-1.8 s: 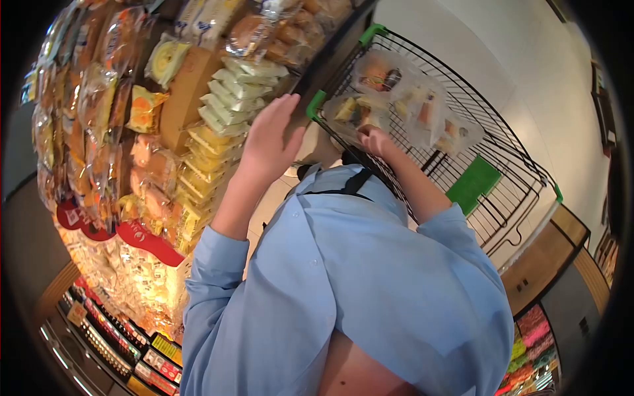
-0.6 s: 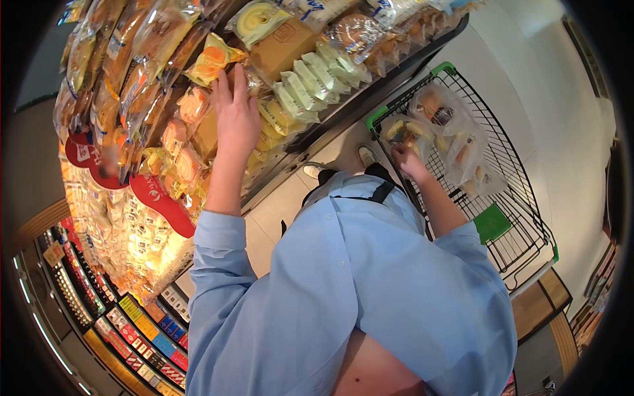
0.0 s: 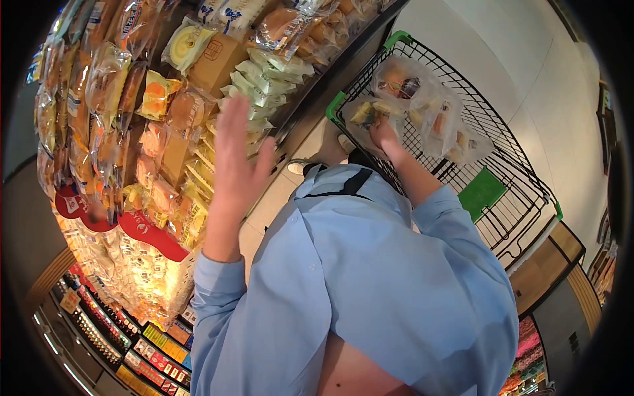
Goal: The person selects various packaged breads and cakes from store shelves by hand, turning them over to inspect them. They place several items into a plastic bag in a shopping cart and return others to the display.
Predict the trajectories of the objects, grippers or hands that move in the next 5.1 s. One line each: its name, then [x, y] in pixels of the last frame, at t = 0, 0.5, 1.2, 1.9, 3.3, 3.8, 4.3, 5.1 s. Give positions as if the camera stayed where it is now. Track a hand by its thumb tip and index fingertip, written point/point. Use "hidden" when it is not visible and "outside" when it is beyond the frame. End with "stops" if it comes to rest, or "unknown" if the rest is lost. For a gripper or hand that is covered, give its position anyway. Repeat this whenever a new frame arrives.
yellow packaged honey cake: [367, 114] [368, 113] [327, 148] [256, 177] [193, 210] [193, 193] [219, 173] [209, 169]
left hand: [269, 140]/[248, 99] [283, 169]/[270, 134] [280, 160]/[295, 141] [233, 214]/[215, 182] [175, 250]/[178, 234] [176, 228]/[178, 209] [200, 215]/[206, 198] [220, 198]/[182, 183]
right hand: [371, 127]/[377, 118] [379, 109]/[378, 103] [369, 141]/[361, 144] [286, 153]/[271, 176] [177, 220]/[176, 202] [195, 199]/[196, 194] [212, 163]/[215, 165] [208, 149]/[207, 139]

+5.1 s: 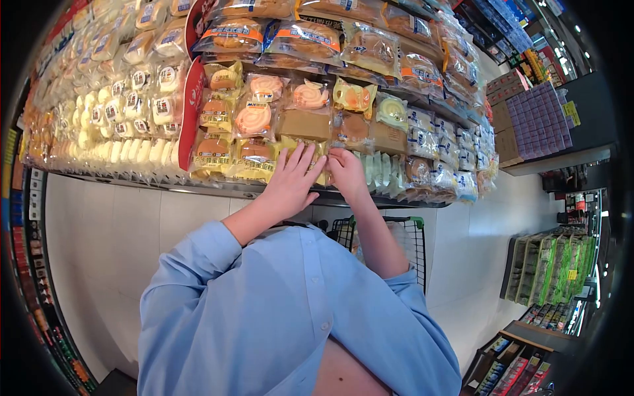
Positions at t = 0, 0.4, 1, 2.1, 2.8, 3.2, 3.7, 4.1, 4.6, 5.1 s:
yellow packaged honey cake: [300, 161] [301, 160] [258, 153] stops
yellow packaged honey cake: hidden hidden hidden [353, 231] [349, 234] [368, 246] [307, 273] [272, 266] [249, 264] [270, 256]
left hand: [315, 193]/[326, 158] [316, 190]/[328, 157] [315, 181]/[325, 164] [356, 251]/[361, 246] [341, 256]/[347, 248] [324, 253]/[330, 244] [297, 263]/[308, 253] [251, 270]/[263, 260] [226, 264]/[237, 253] [251, 268]/[258, 245]
right hand: [330, 159]/[329, 151] [359, 183]/[354, 176] [369, 229]/[364, 225] [360, 231]/[361, 228] [359, 231]/[358, 234] [380, 255]/[379, 257] [333, 287]/[335, 266] [293, 271]/[286, 264] [271, 273]/[264, 268] [295, 267]/[277, 258]

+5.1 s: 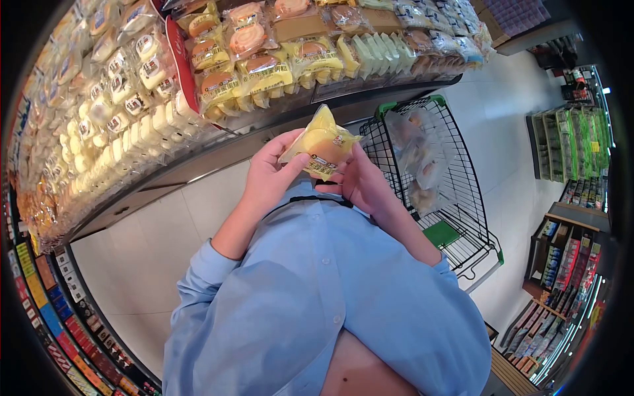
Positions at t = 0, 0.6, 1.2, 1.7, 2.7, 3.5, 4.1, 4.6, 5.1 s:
yellow packaged honey cake: [321, 146] [380, 106] [396, 96] [363, 53] [357, 48] stops
pink swirl cake in clear wrapper: hidden hidden hidden hidden hidden [396, 149] [387, 148] [403, 138] [373, 160]
left hand: [308, 155]/[305, 130] [375, 116]/[376, 93] [404, 103]/[399, 85] [381, 62]/[359, 57] [376, 73]/[387, 43] [408, 135]/[410, 125] [380, 130]/[375, 120] [372, 140]/[370, 125] [352, 154]/[351, 142]
right hand: [352, 145]/[328, 147] [407, 116]/[388, 103] [423, 107]/[414, 100] [394, 54]/[390, 65] [414, 112]/[406, 113] [388, 149]/[387, 148] [379, 152]/[381, 153] [405, 137]/[404, 141] [408, 160]/[401, 160]

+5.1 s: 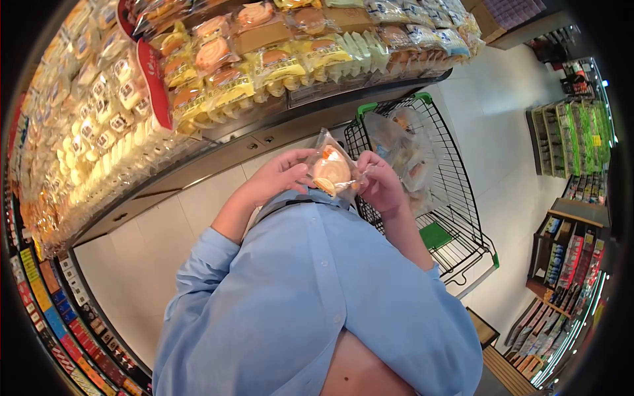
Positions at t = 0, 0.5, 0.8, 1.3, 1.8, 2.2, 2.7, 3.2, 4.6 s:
pink swirl cake in clear wrapper: [332, 168] [260, 173] [238, 169] [236, 179] [228, 168] [240, 163] [259, 113] [270, 51] [263, 34]
left hand: [307, 164]/[312, 150] [240, 185]/[245, 173] [224, 181]/[228, 168] [221, 189]/[224, 172] [189, 170]/[209, 155] [201, 150]/[226, 143] [225, 91]/[243, 101] [273, 51]/[243, 24] [276, 40]/[269, 11]
right hand: [370, 167]/[362, 167] [268, 187]/[263, 175] [245, 185]/[249, 169] [248, 167]/[243, 162] [243, 162]/[239, 160] [251, 150]/[250, 146] [275, 93]/[271, 97] [294, 32]/[286, 38] [316, 29]/[310, 26]

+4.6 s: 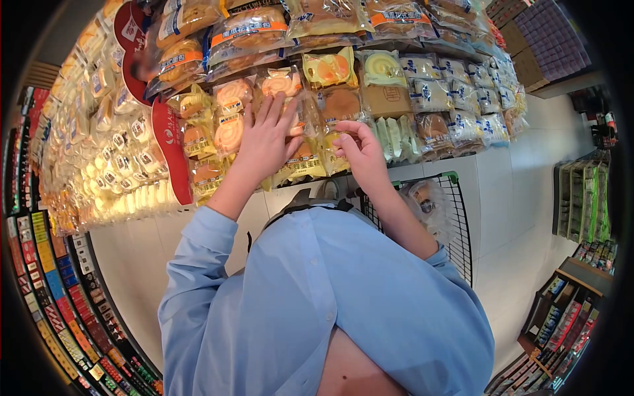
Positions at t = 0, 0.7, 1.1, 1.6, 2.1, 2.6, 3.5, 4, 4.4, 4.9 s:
pale green cake packet with blue label: hidden hidden hidden hidden [400, 216] [384, 211] [407, 212] [357, 209] [324, 205] [311, 198]
translucent plastic bag: [400, 214] [400, 214] [400, 214] [400, 214] [400, 214] [407, 205] [416, 223] stops
left hand: [298, 137]/[294, 99] [234, 208]/[227, 184] [247, 248]/[251, 240] [302, 246]/[313, 239] [392, 240]/[406, 228] [378, 219]/[386, 216] [373, 227]/[375, 214] [341, 204]/[353, 203] [290, 196]/[316, 196] [304, 234]/[300, 193]
right hand: [343, 135]/[337, 127] [342, 215]/[341, 215] [368, 251]/[377, 243] [380, 246]/[388, 240] [392, 219]/[394, 214] [385, 213]/[388, 208] [421, 225]/[417, 228] [389, 220]/[380, 211] [355, 210]/[343, 202] [314, 213]/[310, 182]

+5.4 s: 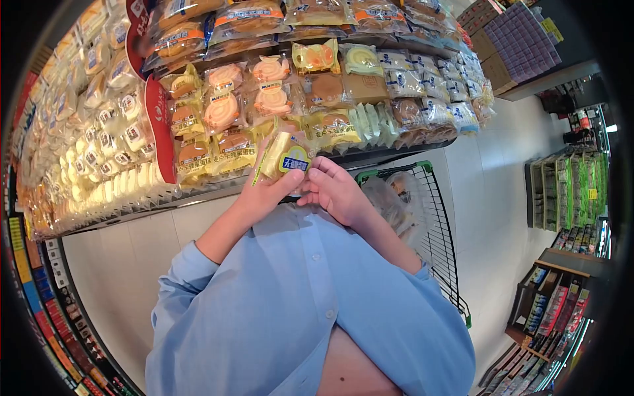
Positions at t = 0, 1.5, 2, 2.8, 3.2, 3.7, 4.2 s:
pale green cake packet with blue label: [284, 158] [389, 124] [386, 124] [373, 121] stops
translucent plastic bag: [400, 199] [400, 199] [400, 199] [388, 203] [388, 207] [376, 200] [377, 196]
left hand: [299, 169]/[289, 131] [387, 145]/[400, 122] [379, 159]/[400, 139] [372, 205]/[377, 191] [376, 208]/[378, 195] [368, 207]/[368, 197] [371, 204]/[374, 190]
right hand: [313, 169]/[300, 167] [403, 141]/[403, 132] [398, 192]/[394, 188] [374, 219]/[372, 216] [367, 227]/[369, 222] [366, 204]/[369, 196] [367, 200]/[368, 195]

